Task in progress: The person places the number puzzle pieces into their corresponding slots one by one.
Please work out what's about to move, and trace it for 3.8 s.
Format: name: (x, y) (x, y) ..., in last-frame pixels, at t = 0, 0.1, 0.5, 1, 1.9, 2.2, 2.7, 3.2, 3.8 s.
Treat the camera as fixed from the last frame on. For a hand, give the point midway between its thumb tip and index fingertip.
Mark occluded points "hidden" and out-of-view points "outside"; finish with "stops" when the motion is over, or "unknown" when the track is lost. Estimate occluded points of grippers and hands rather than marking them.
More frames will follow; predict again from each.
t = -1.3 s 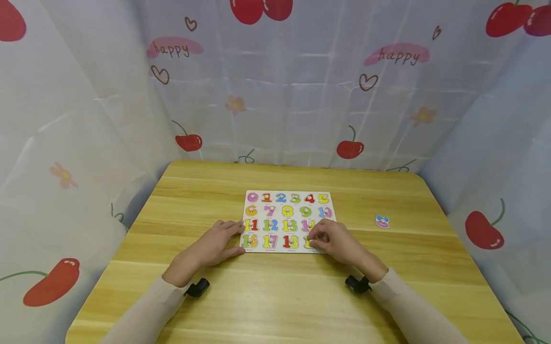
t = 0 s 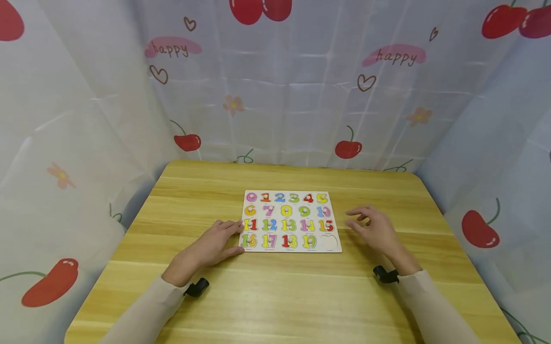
blue and pink number 20 puzzle piece: (379, 221) (379, 221) (380, 220) (379, 220) (371, 219) (359, 220) (333, 234) (328, 242) (328, 241)
right hand: (349, 219) (358, 217) (376, 218) (379, 221) (373, 219) (362, 220) (338, 236) (332, 242) (330, 243)

